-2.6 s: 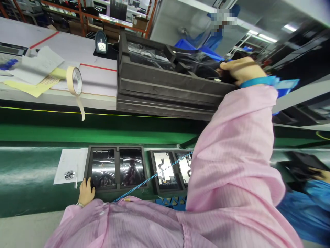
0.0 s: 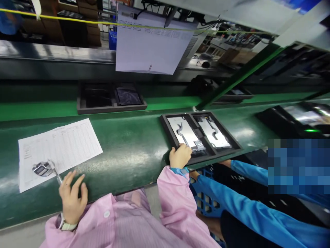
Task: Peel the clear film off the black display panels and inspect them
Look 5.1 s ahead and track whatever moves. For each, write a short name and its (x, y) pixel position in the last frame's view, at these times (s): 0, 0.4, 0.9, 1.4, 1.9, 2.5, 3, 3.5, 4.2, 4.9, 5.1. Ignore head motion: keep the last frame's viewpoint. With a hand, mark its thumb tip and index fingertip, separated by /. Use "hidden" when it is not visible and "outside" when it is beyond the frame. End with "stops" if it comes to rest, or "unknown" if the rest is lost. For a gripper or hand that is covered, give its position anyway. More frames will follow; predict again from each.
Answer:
black foam two-slot tray: (199, 135) (161, 147) (136, 157) stops
white printed paper sheet: (59, 152) (59, 152) (61, 154) (57, 158) (51, 162) stops
metal tally counter: (42, 169) (42, 169) (49, 174) (39, 174) (40, 172) stops
clear pen: (56, 174) (56, 174) (67, 177) (57, 180) stops
left hand: (85, 183)/(87, 173) (73, 189)/(73, 183) (56, 173)/(43, 163) (48, 173)/(42, 163) (48, 173)/(42, 162) (48, 174)/(42, 163) (48, 174)/(39, 163) (48, 174)/(42, 164) (48, 174)/(42, 163) (49, 176)/(31, 165) (64, 178)/(62, 164)
right hand: (173, 148)/(176, 145) (122, 177)/(120, 159) (94, 190)/(88, 176) (102, 182)/(96, 173) (107, 181)/(100, 171) (94, 190)/(89, 193) (93, 192)/(89, 194) (93, 192)/(90, 195) (94, 192)/(89, 195) (98, 192)/(95, 184) (97, 190)/(96, 183)

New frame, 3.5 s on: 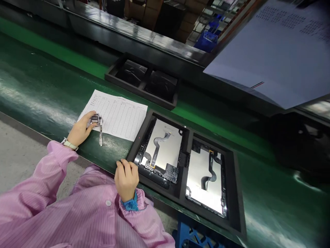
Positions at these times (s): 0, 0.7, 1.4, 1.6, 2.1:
black foam two-slot tray: (185, 164) (185, 164) (185, 164) (185, 163) (173, 158)
left hand: (95, 123)/(95, 112) (96, 123)/(95, 112) (96, 125)/(90, 107) (107, 135)/(112, 122) (117, 129)/(121, 123)
right hand: (121, 163)/(117, 163) (121, 163)/(116, 163) (124, 166)/(125, 158) (124, 164)/(127, 158) (106, 163)/(105, 161)

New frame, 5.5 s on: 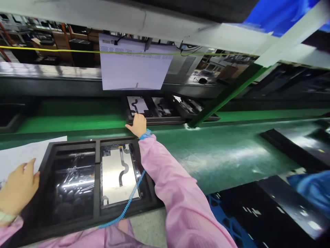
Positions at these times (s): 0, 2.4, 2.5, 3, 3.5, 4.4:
black foam tray with silver-backed panels: (151, 109) (156, 127) (161, 133) (181, 165) (178, 169) (174, 166)
black foam tray with silver-backed panels: (192, 107) (192, 107) (192, 107) (192, 107) (183, 104) (182, 101)
left hand: (41, 169)/(39, 164) (126, 114)/(129, 128) (141, 133)/(138, 145) (178, 201)/(162, 196) (168, 103)/(166, 106) (174, 99)/(174, 103)
right hand: (129, 124)/(136, 115) (186, 150)/(183, 150) (197, 155)/(193, 154) (230, 186)/(219, 179) (231, 186)/(221, 175) (231, 183)/(223, 173)

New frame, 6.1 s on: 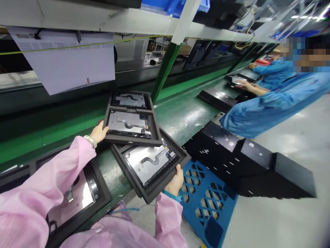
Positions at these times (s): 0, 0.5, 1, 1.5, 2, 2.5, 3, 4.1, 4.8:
black foam two-slot tray: (44, 200) (44, 200) (44, 200) (41, 218) (37, 214) stops
black foam tray with silver-backed panels: hidden (136, 138) (140, 133) stops
black display panel with silver back: (72, 196) (72, 196) (72, 196) (72, 196) (75, 186) (32, 184) outside (29, 208) (45, 206)
clear protective film: hidden hidden hidden hidden hidden hidden (19, 216) outside hidden

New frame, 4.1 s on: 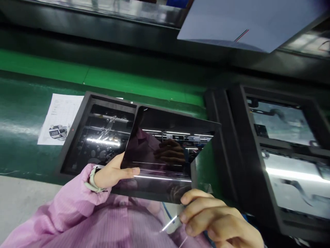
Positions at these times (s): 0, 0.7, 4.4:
black display panel with silver back: (165, 152) (158, 154) (144, 137)
clear protective film: (178, 220) hidden (174, 133)
left hand: (144, 174)/(141, 169) (134, 167)/(137, 156) (99, 136)/(118, 130)

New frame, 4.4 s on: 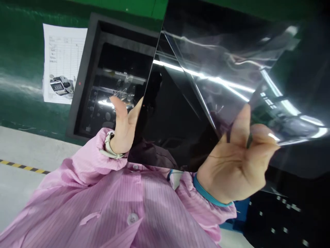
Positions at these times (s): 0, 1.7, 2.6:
black display panel with silver back: (199, 93) (227, 105) outside
right hand: (266, 142)/(265, 130) (268, 126)/(295, 93) unknown

